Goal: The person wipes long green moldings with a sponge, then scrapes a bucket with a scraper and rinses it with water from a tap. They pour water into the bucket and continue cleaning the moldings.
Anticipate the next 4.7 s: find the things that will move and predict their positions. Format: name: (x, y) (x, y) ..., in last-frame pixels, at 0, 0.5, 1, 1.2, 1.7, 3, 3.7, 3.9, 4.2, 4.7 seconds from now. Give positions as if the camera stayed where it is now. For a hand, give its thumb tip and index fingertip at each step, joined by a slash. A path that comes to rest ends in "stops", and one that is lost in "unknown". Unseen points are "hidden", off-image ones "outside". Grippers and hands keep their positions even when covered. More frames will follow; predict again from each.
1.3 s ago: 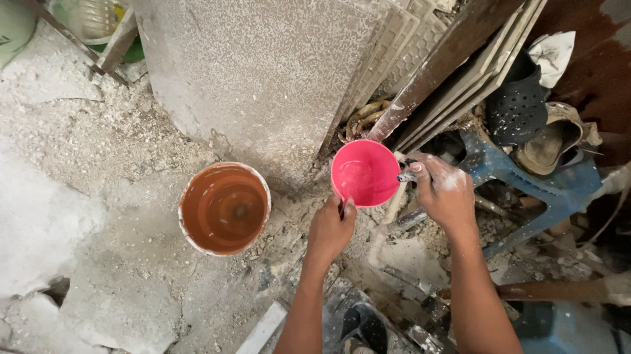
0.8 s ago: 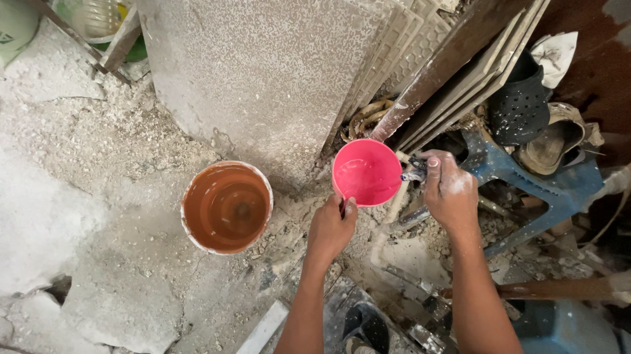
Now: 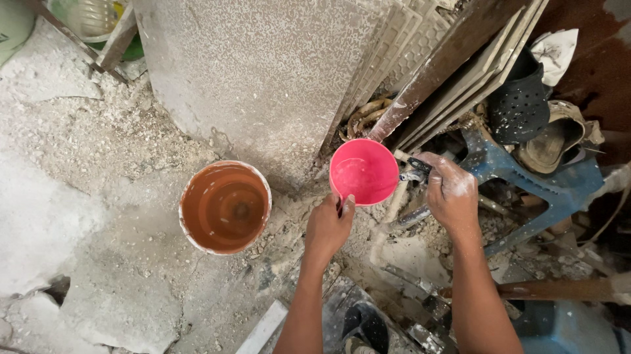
dark tap handle: (419, 165) (420, 165) (421, 164) (421, 165) (420, 164) (420, 165) (418, 166) (418, 167) (418, 171) (418, 179)
right hand: (439, 169)/(421, 154) (439, 169)/(422, 155) (440, 169)/(423, 153) (440, 169)/(423, 153) (440, 169)/(423, 153) (440, 170)/(423, 157) (437, 166)/(422, 159) (436, 167)/(421, 159) (431, 165)/(418, 162) (435, 175)/(419, 174)

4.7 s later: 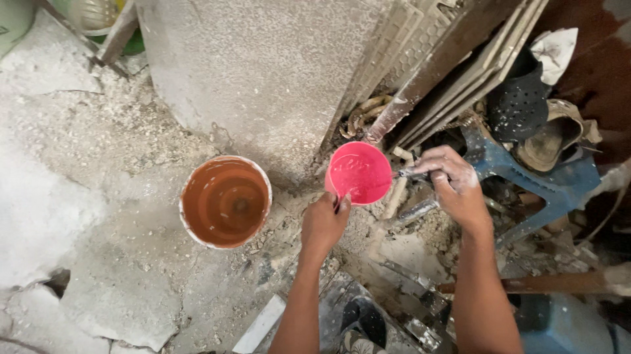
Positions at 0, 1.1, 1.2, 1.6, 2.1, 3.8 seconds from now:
pink plastic water dipper: (359, 174) (325, 164) (317, 164) (245, 177) (160, 216) outside
left hand: (347, 198)/(336, 209) (311, 194)/(305, 200) (304, 195)/(300, 202) (247, 215)/(245, 220) (187, 245)/(178, 249) unknown
right hand: (435, 172)/(420, 171) (445, 162)/(432, 169) (450, 172)/(431, 177) (298, 214)/(291, 211) (248, 252)/(240, 227) (332, 202)/(321, 198)

